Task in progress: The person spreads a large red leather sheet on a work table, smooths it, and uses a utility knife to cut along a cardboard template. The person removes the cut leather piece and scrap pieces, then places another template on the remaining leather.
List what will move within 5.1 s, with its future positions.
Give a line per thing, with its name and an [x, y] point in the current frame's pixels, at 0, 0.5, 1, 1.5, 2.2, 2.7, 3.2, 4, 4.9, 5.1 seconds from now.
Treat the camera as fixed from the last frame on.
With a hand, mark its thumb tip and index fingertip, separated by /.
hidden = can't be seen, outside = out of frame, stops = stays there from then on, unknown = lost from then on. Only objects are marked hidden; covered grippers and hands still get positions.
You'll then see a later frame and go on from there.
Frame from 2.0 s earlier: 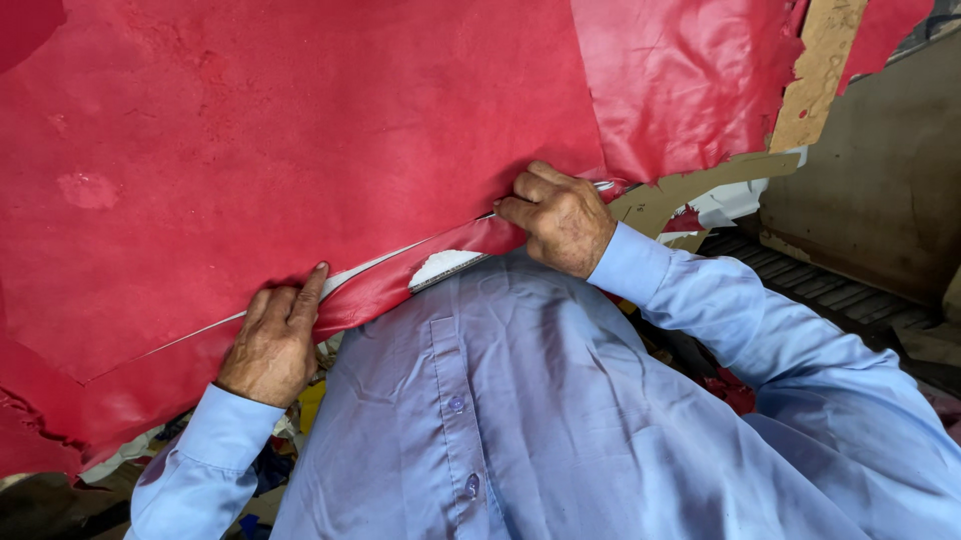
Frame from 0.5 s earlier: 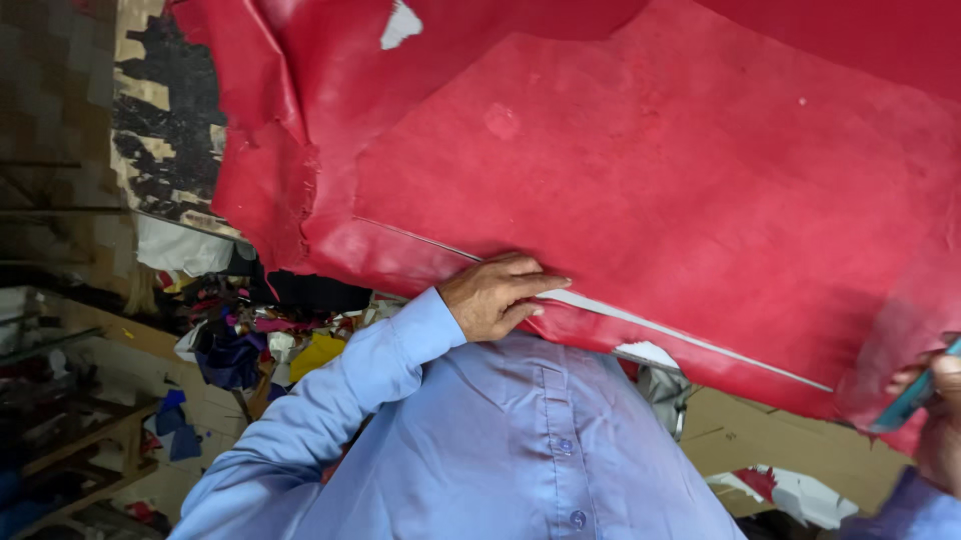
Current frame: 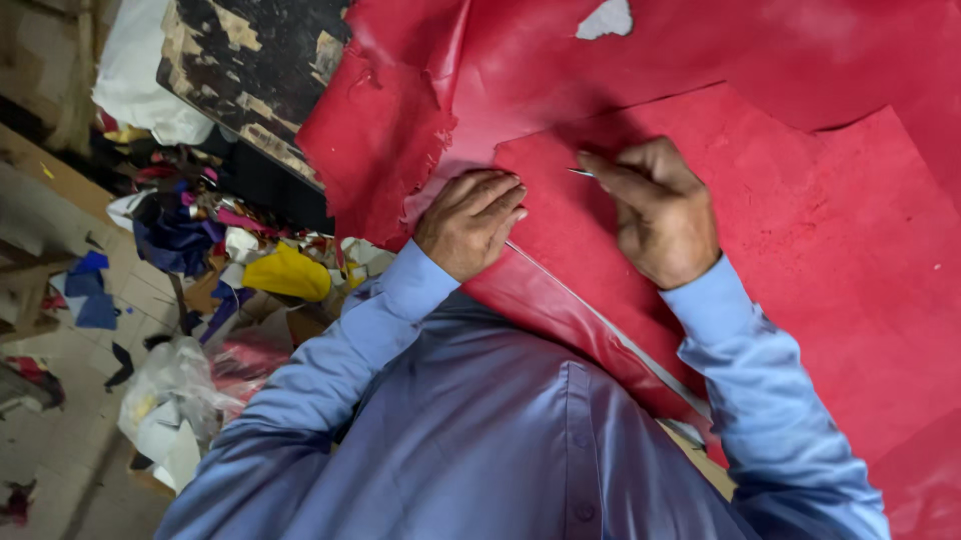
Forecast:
teal utility knife: [593, 175] [545, 127] [599, 119] [685, 110] [795, 113] [834, 87] [790, 100] [815, 140] [903, 118] [909, 109]
left hand: [522, 218]/[522, 193] [501, 211]/[498, 167] [505, 208]/[498, 158] [512, 206]/[507, 156] [513, 209]/[512, 163] [530, 185]/[531, 144] [717, 144]/[729, 94] [714, 147]/[722, 79] [707, 132]/[716, 68] [707, 130]/[715, 67]
right hand: [623, 194]/[593, 170] [524, 150]/[499, 131] [575, 138]/[553, 117] [652, 129]/[634, 112] [766, 135]/[740, 110] [796, 111]/[775, 79] [773, 98]/[779, 75] [805, 135]/[799, 116] [869, 130]/[858, 118] [879, 131]/[857, 114]

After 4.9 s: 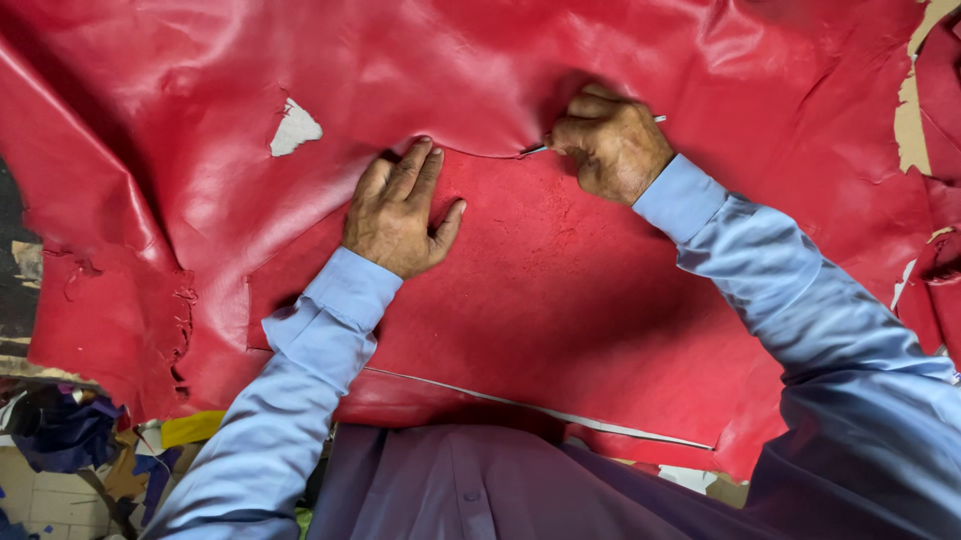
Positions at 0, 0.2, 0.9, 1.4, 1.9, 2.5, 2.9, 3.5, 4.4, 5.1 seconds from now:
teal utility knife: [593, 135] [596, 125] [607, 69] [630, 28] [658, 165] [638, 134] [643, 136] [715, 180] [871, 246] [836, 289]
left hand: [458, 203]/[432, 153] [457, 201]/[432, 151] [448, 193]/[422, 148] [444, 182]/[419, 135] [491, 189]/[484, 151] [588, 178]/[592, 120] [591, 186]/[597, 122] [596, 169]/[591, 110] [589, 150]/[582, 100] [584, 159]/[587, 62]
right hand: [579, 151]/[562, 147] [589, 147]/[564, 143] [613, 102]/[574, 98] [622, 70]/[584, 65] [664, 179]/[657, 146] [623, 125]/[617, 104] [616, 130]/[611, 102] [699, 174]/[692, 159] [852, 252]/[843, 228] [801, 290]/[831, 271]

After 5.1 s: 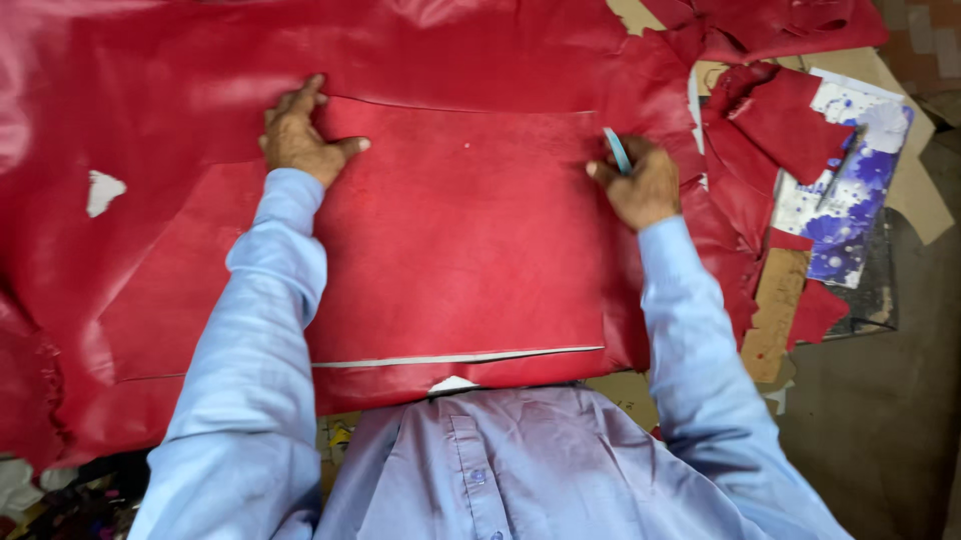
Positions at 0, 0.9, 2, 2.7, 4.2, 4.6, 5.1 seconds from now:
large red leather sheet: [225, 75] [225, 75] [225, 75] [225, 75] [225, 75] [225, 75] [331, 116]
teal utility knife: [619, 152] [681, 202] [646, 228] hidden [674, 212] [667, 236] [764, 315]
shaped red leather panel: [405, 247] [453, 267] [439, 252] [508, 229] [835, 8] [784, 45] [784, 45]
left hand: [364, 144]/[317, 74] [358, 175]/[328, 144] [226, 396]/[194, 381] [519, 286]/[521, 250] outside [423, 311]/[415, 290] [321, 379]/[303, 372]
right hand: [593, 166]/[608, 140] [661, 194]/[669, 208] [622, 214]/[651, 227] [640, 199]/[636, 221] [618, 217]/[621, 237] [617, 240]/[621, 249] [704, 306]/[755, 296]

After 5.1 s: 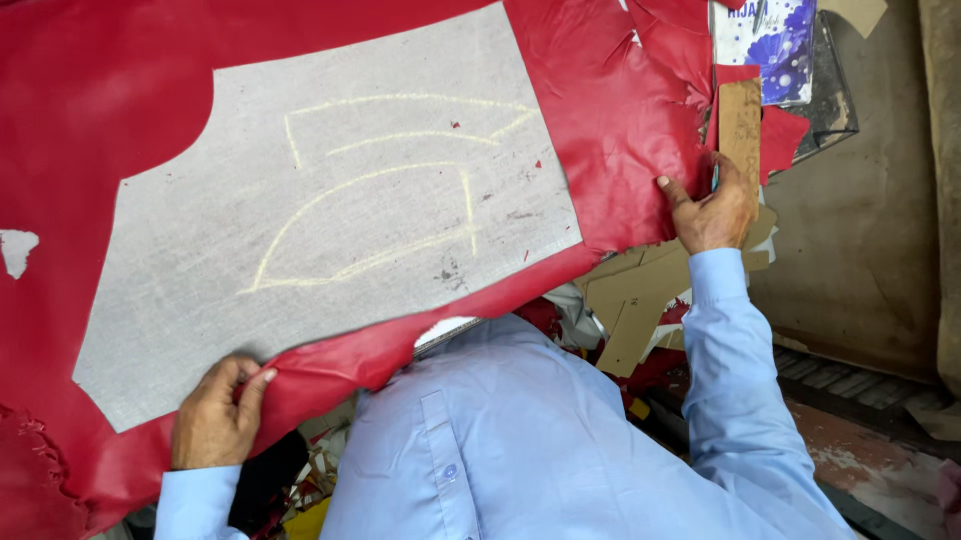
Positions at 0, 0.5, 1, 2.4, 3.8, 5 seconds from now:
large red leather sheet: [135, 83] [155, 79] [30, 50] outside outside [257, 160]
teal utility knife: [715, 177] [701, 130] [548, 141] [431, 212] stops
red leather scrap strip: [390, 342] [369, 327] [295, 324] [295, 324] [295, 324] [344, 352]
left hand: [271, 374]/[251, 372] [235, 329]/[227, 326] [125, 242]/[36, 191] outside outside [459, 376]/[483, 322]
right hand: [658, 184]/[710, 158] [660, 146]/[690, 127] [519, 167]/[537, 144] outside outside unknown

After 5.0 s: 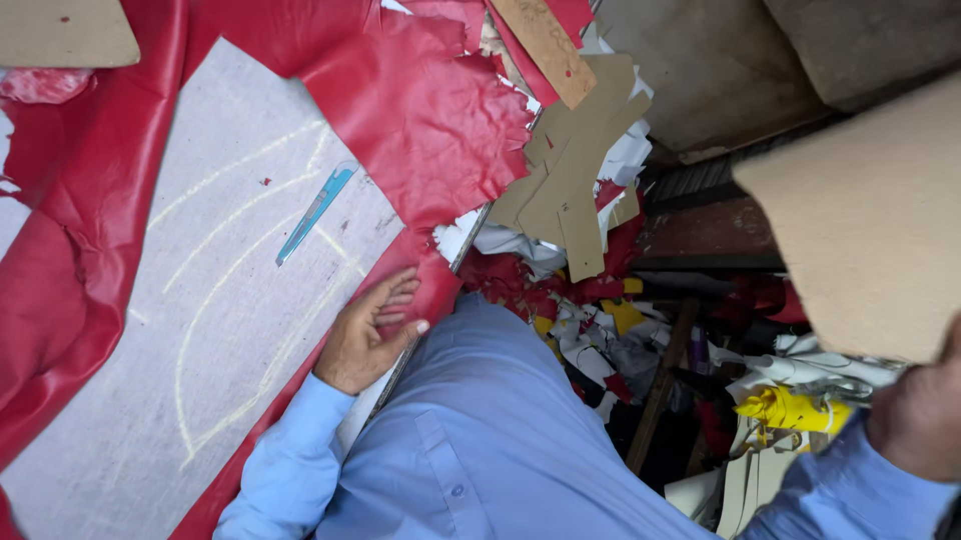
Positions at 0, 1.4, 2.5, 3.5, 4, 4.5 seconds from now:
large red leather sheet: [75, 255] outside outside [108, 345] [57, 353] outside
red leather scrap strip: [338, 368] [328, 402] stops
left hand: [422, 321]/[413, 263] [222, 461]/[179, 451] outside [21, 531]/outside unknown

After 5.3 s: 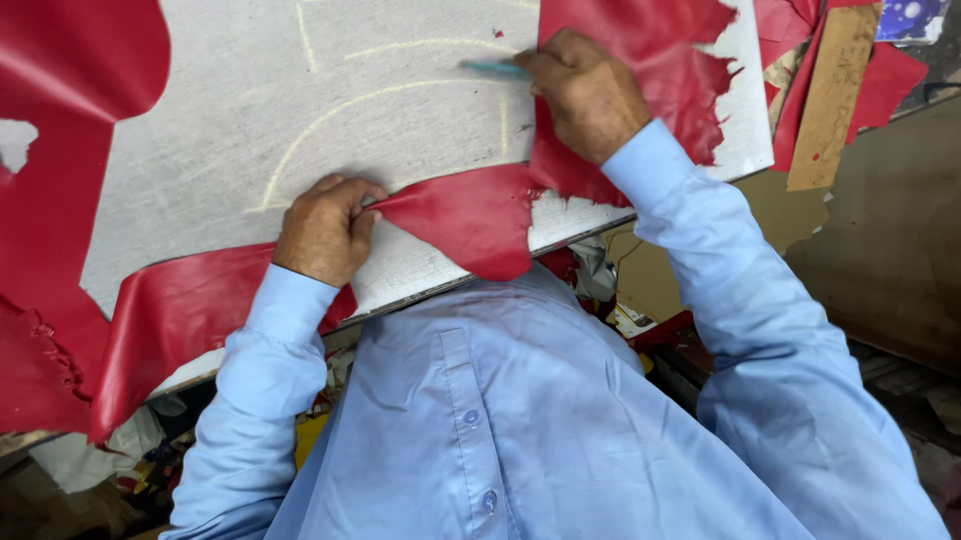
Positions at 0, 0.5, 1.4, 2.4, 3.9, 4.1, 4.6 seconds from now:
large red leather sheet: [68, 83] [68, 83] outside outside [166, 198] [175, 200] [198, 210]
teal utility knife: [503, 69] [541, 173] [704, 172] outside [608, 16] [618, 34] [618, 34]
red leather scrap strip: [375, 233] [335, 260] hidden hidden hidden hidden hidden
left hand: [378, 213]/[382, 196] [454, 185]/[418, 181] [218, 95]/[187, 72] outside [228, 139]/[182, 138] [253, 147]/[201, 133] [228, 140]/[214, 161]
right hand: [555, 78]/[531, 51] [542, 204]/[536, 165] [653, 189]/[694, 187] outside [592, 34]/outside [517, 109]/[562, 4] [349, 281]/[276, 163]

